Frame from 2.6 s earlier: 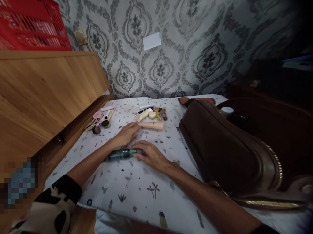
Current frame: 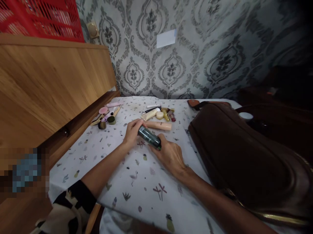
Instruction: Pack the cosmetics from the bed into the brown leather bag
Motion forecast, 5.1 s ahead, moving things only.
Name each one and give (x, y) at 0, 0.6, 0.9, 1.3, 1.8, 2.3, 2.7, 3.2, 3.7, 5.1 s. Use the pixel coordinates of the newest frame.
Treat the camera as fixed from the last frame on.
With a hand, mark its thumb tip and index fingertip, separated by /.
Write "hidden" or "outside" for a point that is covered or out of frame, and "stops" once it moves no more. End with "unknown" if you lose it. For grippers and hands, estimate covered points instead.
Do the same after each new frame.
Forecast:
dark green bottle with clear cap: (149, 137) (154, 134) (158, 136) (157, 133) (248, 117) outside outside (309, 128) (302, 135) (294, 136)
left hand: (144, 119)/(143, 126) (148, 125)/(148, 128) (157, 144)/(157, 137) (162, 143)/(158, 139) (257, 150)/(227, 138) outside (289, 143)/(279, 123) (273, 145)/(272, 133) (266, 146)/(269, 135) (253, 141)/(243, 128)
right hand: (151, 145)/(155, 142) (161, 128)/(162, 135) (155, 135)/(162, 134) (154, 137)/(159, 131) (269, 106)/(282, 109) unknown

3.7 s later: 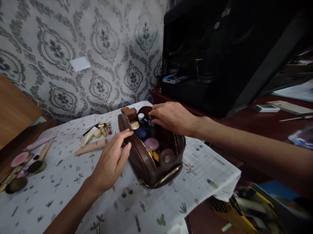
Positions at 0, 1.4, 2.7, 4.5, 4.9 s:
left hand: (129, 143)/(133, 133) (143, 134)/(139, 126) (141, 136)/(138, 129) (107, 146)/(105, 132) (88, 141)/(87, 137)
right hand: (152, 120)/(151, 117) (149, 123)/(145, 118) (150, 125)/(146, 121) (131, 135)/(138, 142) (94, 179)/(92, 181)

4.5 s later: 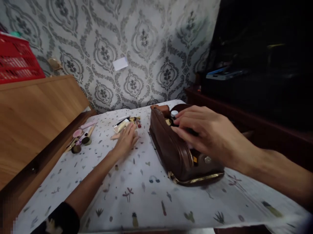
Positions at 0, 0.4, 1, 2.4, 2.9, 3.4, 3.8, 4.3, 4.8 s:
cream tube with white cap: (122, 125) (122, 125) (122, 125) (123, 127) (123, 128) (119, 130) (118, 130) (110, 137) (112, 146)
long peach tube: (117, 136) (117, 136) (123, 136) (130, 133) stops
left hand: (139, 136)/(138, 124) (122, 130)/(121, 126) (120, 137)/(122, 136) (118, 132)/(118, 128) (119, 136)/(117, 134) (118, 136)/(116, 133) (111, 129)/(111, 134) (103, 137)/(104, 141) (107, 142)/(107, 135)
right hand: (173, 126)/(178, 134) (129, 159)/(127, 160) (137, 139)/(136, 136) (135, 142)/(133, 139) (135, 143)/(132, 140) (134, 145)/(130, 141) (132, 145)/(129, 141) (131, 146)/(128, 141) (129, 146)/(126, 142)

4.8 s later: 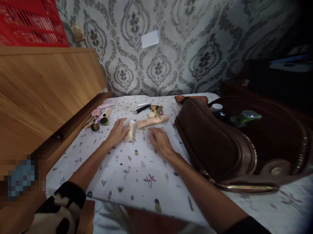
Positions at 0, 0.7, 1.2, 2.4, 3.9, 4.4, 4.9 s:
cream tube with white cap: (132, 131) (139, 136) (139, 137) (140, 140) (140, 139) (134, 139) (133, 141)
left hand: (128, 126)/(127, 119) (132, 134)/(133, 125) (134, 140)/(135, 130) (134, 135)/(131, 141) (135, 139)/(137, 132) (128, 128)/(129, 135) (125, 127)/(127, 135)
right hand: (150, 134)/(146, 130) (143, 143)/(140, 133) (143, 144)/(142, 133) (141, 143)/(144, 140) (142, 144)/(144, 138) (137, 143)/(140, 136) (137, 133)/(138, 140)

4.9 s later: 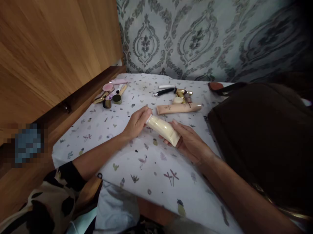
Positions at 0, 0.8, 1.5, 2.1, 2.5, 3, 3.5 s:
cream tube with white cap: (163, 129) (152, 125) (155, 126) (230, 117) hidden (281, 102) hidden
left hand: (152, 109)/(149, 120) (154, 119)/(150, 120) (171, 118)/(162, 126) (305, 98)/(272, 122) unknown
right hand: (168, 120)/(163, 129) (171, 119)/(170, 126) (178, 116)/(170, 116) unknown

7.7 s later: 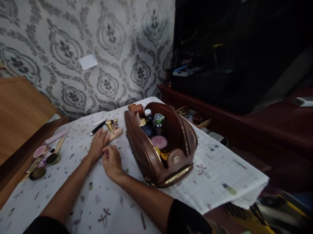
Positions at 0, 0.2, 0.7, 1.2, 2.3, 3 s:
left hand: (108, 136)/(108, 132) (108, 137)/(108, 135) (110, 139)/(108, 137) (108, 143)/(109, 140) (70, 151)/(73, 149) (41, 158)/(47, 155)

